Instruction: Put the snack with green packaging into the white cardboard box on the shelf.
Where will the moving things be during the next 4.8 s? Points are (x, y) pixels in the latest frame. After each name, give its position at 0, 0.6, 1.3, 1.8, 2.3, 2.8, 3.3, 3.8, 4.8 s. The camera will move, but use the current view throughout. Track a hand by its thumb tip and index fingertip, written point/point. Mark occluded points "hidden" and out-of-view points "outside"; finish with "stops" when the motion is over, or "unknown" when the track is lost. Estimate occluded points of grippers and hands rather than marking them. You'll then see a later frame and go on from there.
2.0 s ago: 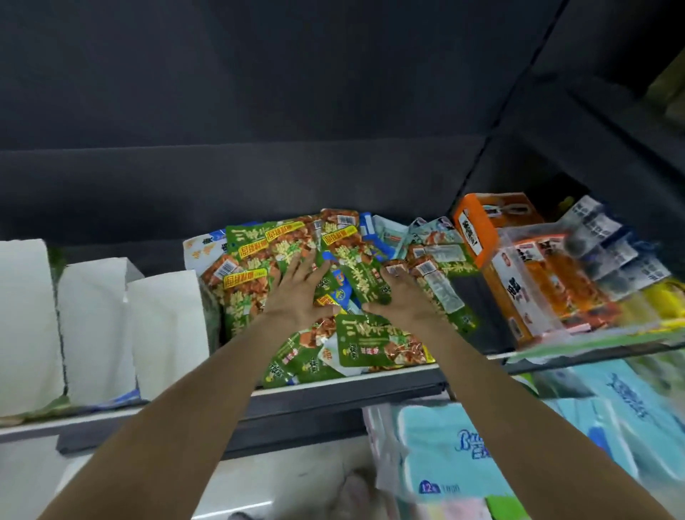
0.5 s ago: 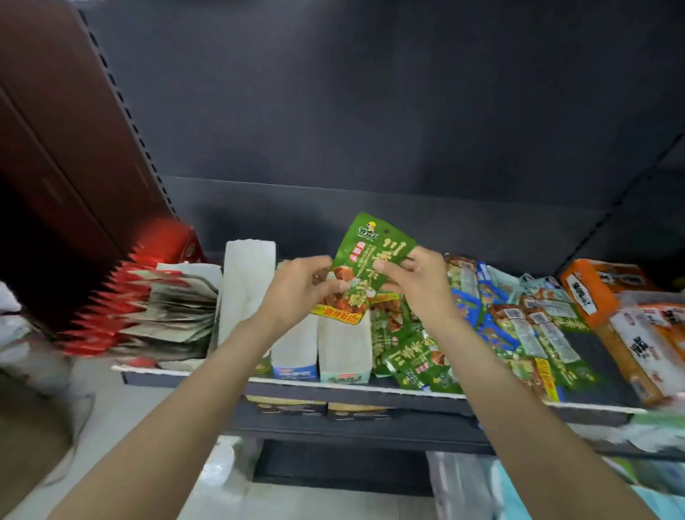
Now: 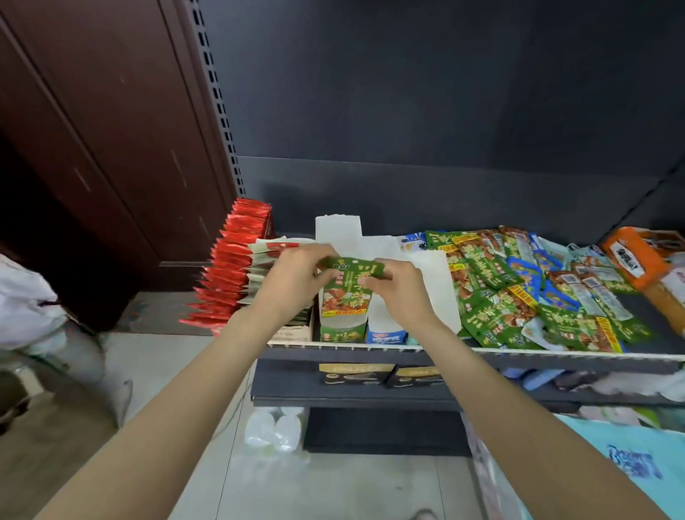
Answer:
green snack packet: (349, 287) (353, 318) (344, 320) (344, 320) (344, 320) (344, 320) (344, 320) hidden hidden
green snack packet: (578, 329) (578, 329) (573, 328) (581, 301) (534, 278) (381, 265) (347, 287) (347, 320) (347, 320)
left hand: (339, 270)/(340, 257) (348, 307)/(348, 297) (529, 319)/(523, 287) (563, 310)/(549, 282) (518, 253)/(505, 262) (363, 239)/(361, 240) (326, 271)/(334, 264) (342, 292)/(345, 290) (497, 326)/(474, 296)
right hand: (359, 276)/(361, 282) (378, 319)/(358, 302) (558, 333)/(559, 294) (579, 291)/(580, 289) (539, 268)/(565, 278) (393, 258)/(393, 259) (361, 279)/(360, 285) (364, 295)/(358, 300) (524, 322)/(521, 286)

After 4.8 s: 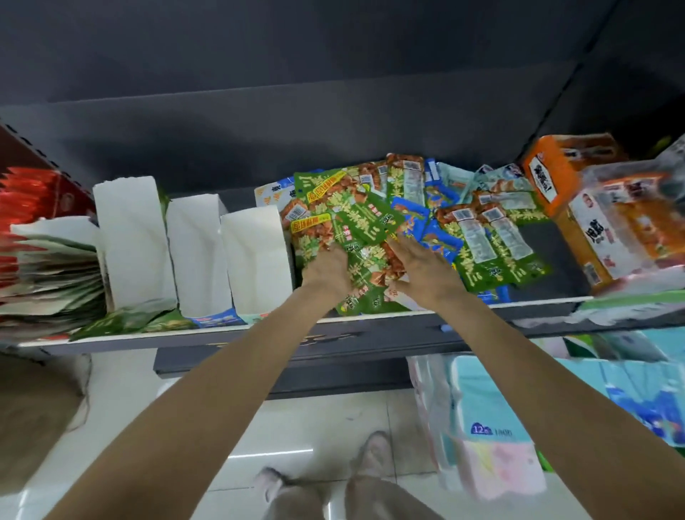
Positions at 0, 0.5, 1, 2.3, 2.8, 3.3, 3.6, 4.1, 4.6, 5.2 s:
green snack packet: (369, 277) (355, 230) (203, 222) (128, 323) (128, 323) (128, 323) (128, 323) (128, 323) hidden hidden
green snack packet: (362, 217) (362, 217) (362, 217) (362, 217) (370, 213) (367, 178) (331, 181) (126, 235) (124, 302) (130, 310)
left hand: (354, 290)/(334, 255) (352, 217)/(343, 200) (165, 206)/(160, 212) (164, 249)/(186, 242) (349, 240)/(346, 191) (347, 200)/(336, 152) (325, 203)/(313, 197) (98, 241)/(86, 210) (81, 301)/(99, 293) (244, 239)/(256, 228)
right hand: (390, 279)/(392, 235) (365, 231)/(368, 228) (232, 216)/(235, 212) (241, 258)/(223, 248) (380, 218)/(410, 213) (390, 163)/(393, 167) (349, 152)/(347, 145) (119, 213)/(98, 219) (116, 298)/(115, 290) (302, 225)/(302, 222)

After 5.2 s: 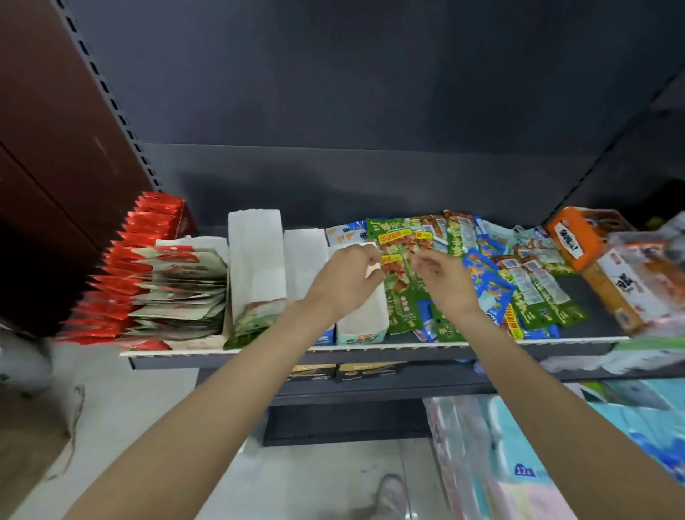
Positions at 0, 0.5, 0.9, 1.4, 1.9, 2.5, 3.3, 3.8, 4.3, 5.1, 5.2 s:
green snack packet: (400, 284) (413, 274) (425, 271) (414, 219) (271, 259) (253, 307) (256, 317) (256, 317) (256, 317) (256, 317) hidden
green snack packet: (397, 241) (397, 241) (397, 241) (397, 241) (397, 241) (397, 241) (405, 250) (427, 261) (373, 208) (263, 292) (262, 294)
left hand: (378, 265)/(380, 257) (417, 280)/(387, 252) (419, 243)/(423, 245) (361, 231)/(364, 225) (247, 253)/(240, 246) (233, 305)/(235, 295) (432, 295)/(413, 247) (423, 262)/(423, 263) (353, 215)/(341, 183) (229, 281)/(241, 270) (234, 287)/(248, 278)
right hand: (414, 258)/(408, 256) (446, 293)/(460, 251) (449, 293)/(459, 236) (421, 230)/(425, 245) (274, 267)/(282, 271) (270, 300)/(260, 295) (447, 289)/(445, 255) (442, 286)/(442, 243) (395, 212)/(394, 220) (276, 291)/(274, 294) (267, 296)/(264, 288)

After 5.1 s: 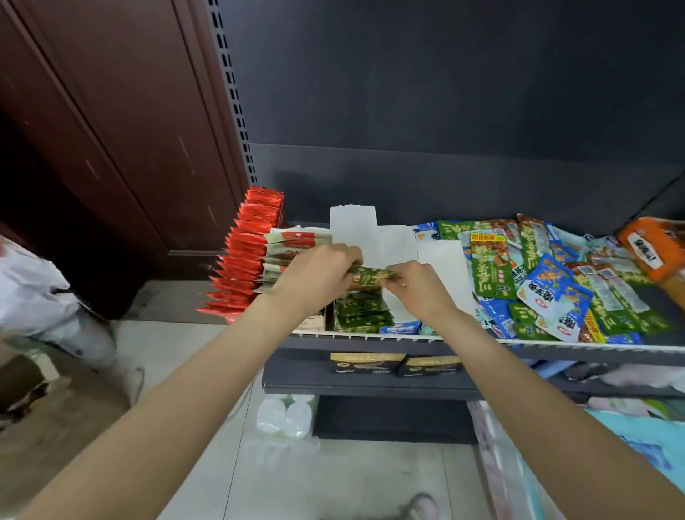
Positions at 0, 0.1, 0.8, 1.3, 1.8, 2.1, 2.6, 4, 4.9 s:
green snack packet: (368, 279) (367, 281) (361, 301) (361, 301) (361, 301) hidden hidden hidden hidden
green snack packet: (491, 264) (491, 264) (491, 264) (485, 261) (522, 230) (457, 233) (361, 283) (366, 288) (366, 288)
green snack packet: (534, 240) (534, 240) (534, 240) (534, 240) (534, 240) (534, 240) (534, 240) (530, 239) (502, 214)
left hand: (352, 264)/(360, 256) (354, 271)/(362, 263) (507, 277)/(504, 253) (501, 292)/(505, 274) (541, 204)/(550, 217) (465, 221)/(469, 213) (344, 278)/(348, 269) (532, 258)/(516, 263) (481, 219)/(477, 202)
right hand: (381, 278)/(376, 282) (375, 282)/(369, 275) (521, 285)/(538, 253) (535, 299)/(538, 253) (542, 234)/(533, 211) (464, 235)/(460, 227) (364, 286)/(357, 278) (549, 290)/(555, 248) (505, 226)/(546, 239)

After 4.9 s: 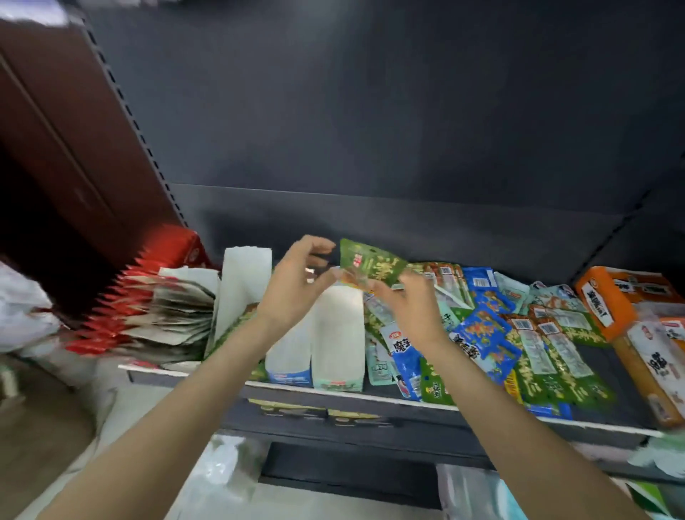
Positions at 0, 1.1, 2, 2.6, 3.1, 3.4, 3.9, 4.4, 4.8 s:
green snack packet: (370, 265) (243, 327) (241, 329) (241, 329) (241, 329) (241, 329) hidden hidden hidden
green snack packet: (537, 359) (537, 359) (529, 350) (521, 340) (378, 288) (244, 286) (241, 314) (243, 320) (244, 325)
left hand: (339, 271)/(334, 253) (201, 329)/(216, 326) (484, 383)/(484, 337) (504, 352)/(510, 311) (363, 291)/(360, 280) (217, 283)/(209, 266) (188, 315)/(206, 314) (257, 317)/(262, 307) (451, 346)/(447, 332)
right hand: (366, 279)/(393, 297) (249, 343)/(249, 327) (517, 373)/(541, 338) (538, 319)/(529, 316) (391, 296)/(394, 301) (256, 294)/(254, 307) (240, 325)/(236, 312) (308, 327)/(299, 303) (503, 369)/(497, 351)

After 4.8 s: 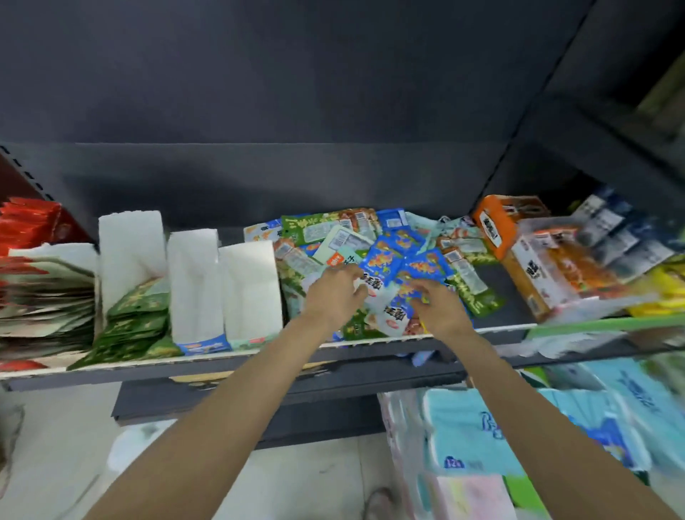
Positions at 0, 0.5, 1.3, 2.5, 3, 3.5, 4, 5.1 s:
green snack packet: (470, 281) (465, 275) (362, 242) (143, 286) (140, 294) stops
green snack packet: (468, 248) (468, 248) (468, 248) (468, 248) (468, 248) (467, 249) (465, 244) (147, 237)
left hand: (363, 284)/(360, 271) (409, 304)/(389, 258) (347, 249)/(338, 262) (88, 275)/(96, 262) (328, 256)/(328, 237) (394, 298)/(393, 248) (395, 298)/(393, 248) (84, 235)/(80, 222)
right hand: (411, 296)/(407, 282) (465, 297)/(488, 280) (386, 227)/(379, 234) (155, 289)/(136, 274) (366, 259)/(363, 247) (452, 280)/(443, 238) (467, 249)/(465, 240) (185, 259)/(184, 262)

